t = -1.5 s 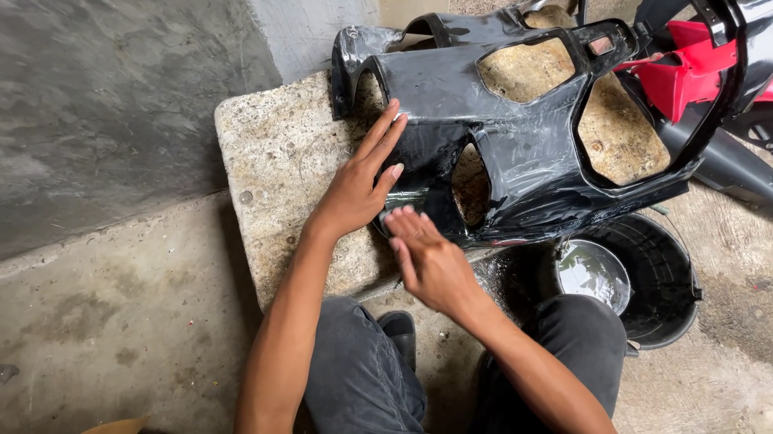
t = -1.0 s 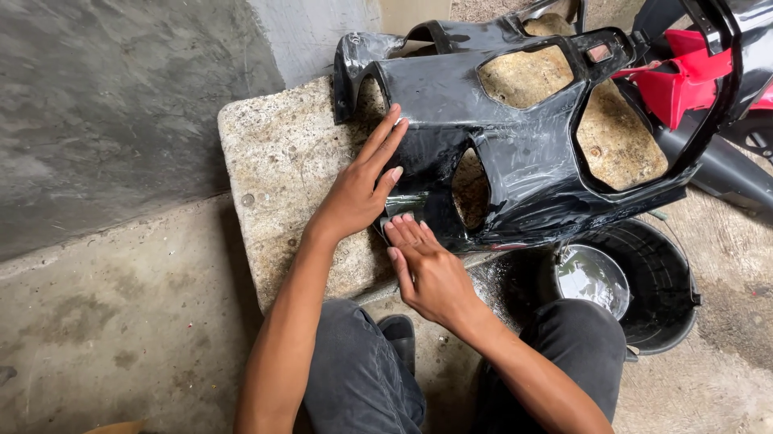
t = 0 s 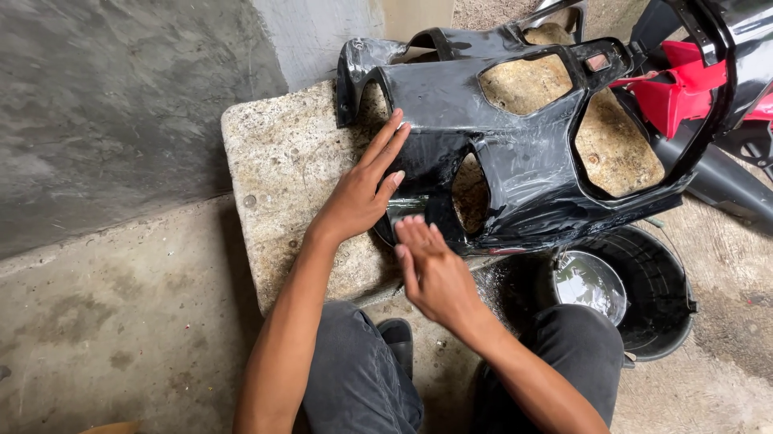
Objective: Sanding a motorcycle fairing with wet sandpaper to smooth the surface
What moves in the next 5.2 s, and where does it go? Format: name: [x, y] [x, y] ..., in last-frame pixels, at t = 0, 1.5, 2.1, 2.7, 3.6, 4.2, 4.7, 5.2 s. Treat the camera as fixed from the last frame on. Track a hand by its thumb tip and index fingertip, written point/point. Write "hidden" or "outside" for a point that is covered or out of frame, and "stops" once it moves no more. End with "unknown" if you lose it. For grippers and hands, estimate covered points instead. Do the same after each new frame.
small grey piece of sandpaper: [397, 224] [406, 215] [405, 224] [405, 239] [393, 215] [398, 229] [396, 225] [396, 218]
right hand: [400, 246]/[398, 222] [407, 236]/[409, 213] [409, 247]/[408, 225] [413, 262]/[410, 244] [399, 235]/[394, 217] [406, 246]/[402, 230] [401, 241]/[401, 224] [399, 237]/[399, 220]

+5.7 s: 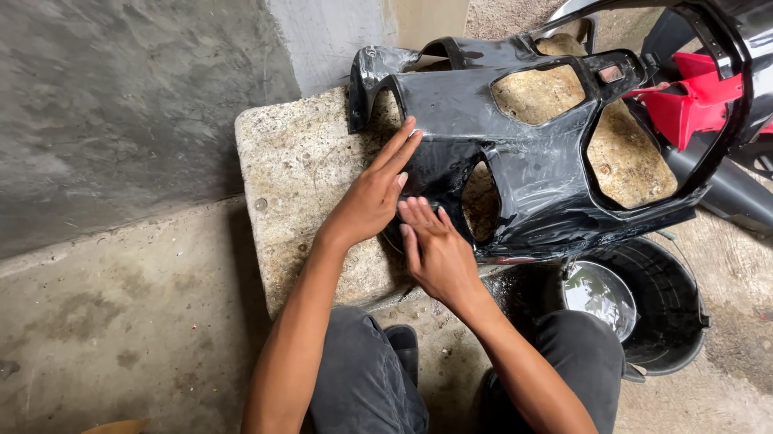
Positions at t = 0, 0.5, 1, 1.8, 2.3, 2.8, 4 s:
small grey piece of sandpaper: hidden hidden hidden [446, 202] [435, 202] [427, 210] [423, 220]
right hand: [405, 228]/[404, 202] [399, 231]/[394, 207] [399, 235]/[399, 209] [445, 220]/[453, 201] [439, 223]/[440, 198] [431, 228]/[431, 204] [426, 242]/[424, 220]

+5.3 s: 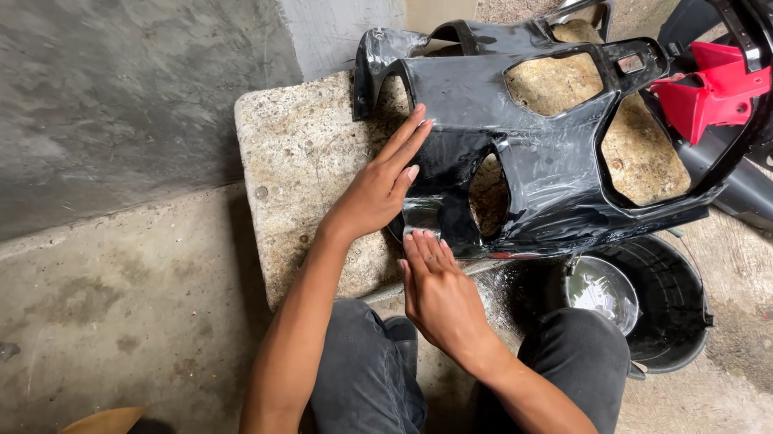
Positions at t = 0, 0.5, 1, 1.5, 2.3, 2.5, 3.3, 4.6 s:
small grey piece of sandpaper: [417, 231] [423, 235] [423, 234] [421, 221] [428, 217] [427, 221] [438, 202] [432, 241]
right hand: [402, 262]/[406, 237] [408, 265]/[414, 240] [408, 266]/[413, 240] [410, 251]/[413, 225] [402, 258]/[417, 224] [401, 263]/[417, 228] [403, 247]/[433, 207] [431, 275]/[442, 244]

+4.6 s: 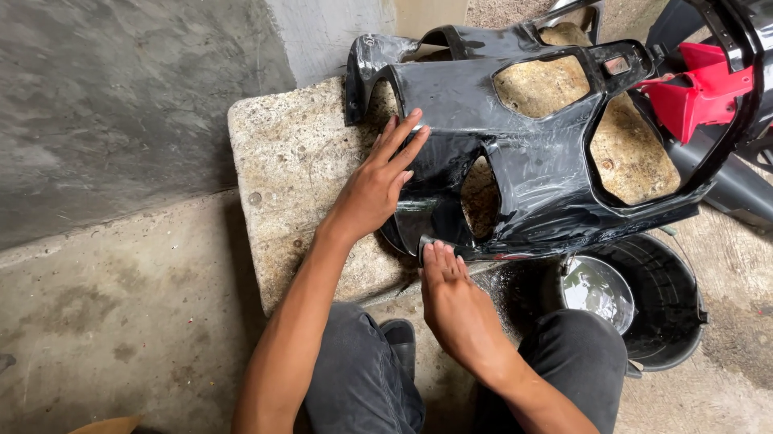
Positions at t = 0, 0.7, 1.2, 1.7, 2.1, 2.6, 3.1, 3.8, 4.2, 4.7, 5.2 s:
small grey piece of sandpaper: [428, 244] [432, 225] [428, 237] [429, 247] [446, 225] [452, 231] [444, 241] [435, 244] [468, 247] [484, 252] [480, 250]
right hand: [427, 277]/[437, 246] [432, 249]/[435, 223] [429, 261]/[429, 240] [434, 284]/[440, 249] [445, 253]/[449, 229] [444, 257]/[453, 233] [458, 279]/[444, 243] [424, 277]/[422, 246] [454, 273]/[458, 244] [468, 274]/[474, 251] [469, 276]/[474, 252]

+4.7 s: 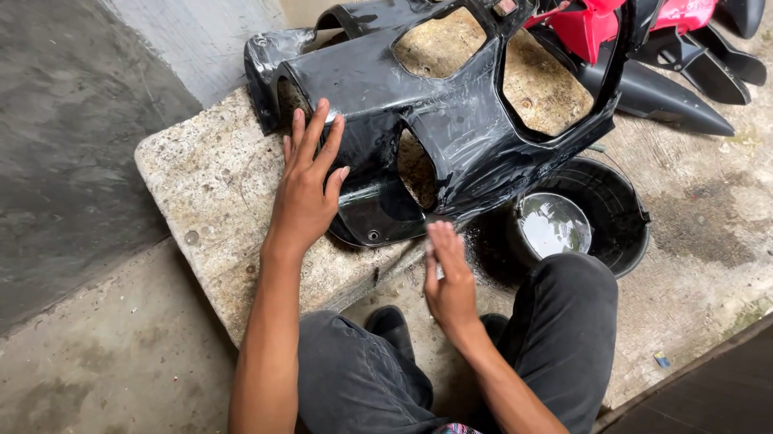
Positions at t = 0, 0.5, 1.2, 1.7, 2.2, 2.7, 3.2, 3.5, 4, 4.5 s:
small grey piece of sandpaper: [435, 221] [430, 220] [383, 221] [384, 221] [409, 218] [417, 218] [436, 220] [396, 221] [382, 224] [371, 231]
right hand: [426, 246]/[425, 223] [427, 248]/[425, 223] [377, 254]/[373, 222] [380, 251]/[376, 223] [400, 249]/[397, 222] [411, 248]/[407, 221] [427, 245]/[428, 222] [397, 249]/[388, 225] [380, 252]/[372, 230] [372, 258]/[361, 237]

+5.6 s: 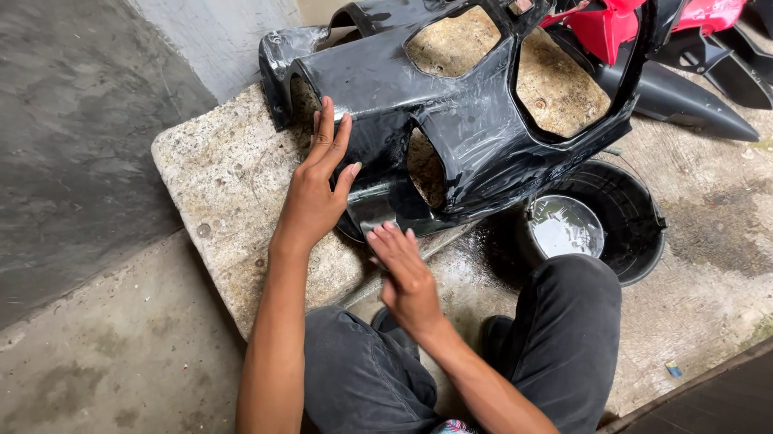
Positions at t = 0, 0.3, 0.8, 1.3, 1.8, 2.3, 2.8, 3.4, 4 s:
small grey piece of sandpaper: [378, 225] [442, 221] [451, 221] [437, 221] [431, 220] [428, 218] [419, 218] [448, 219] [451, 219]
right hand: [377, 256]/[368, 233] [435, 248]/[431, 223] [450, 250]/[443, 223] [441, 243]/[432, 223] [433, 244]/[426, 220] [428, 243]/[421, 220] [420, 247]/[411, 222] [447, 248]/[440, 221] [450, 244]/[445, 220]

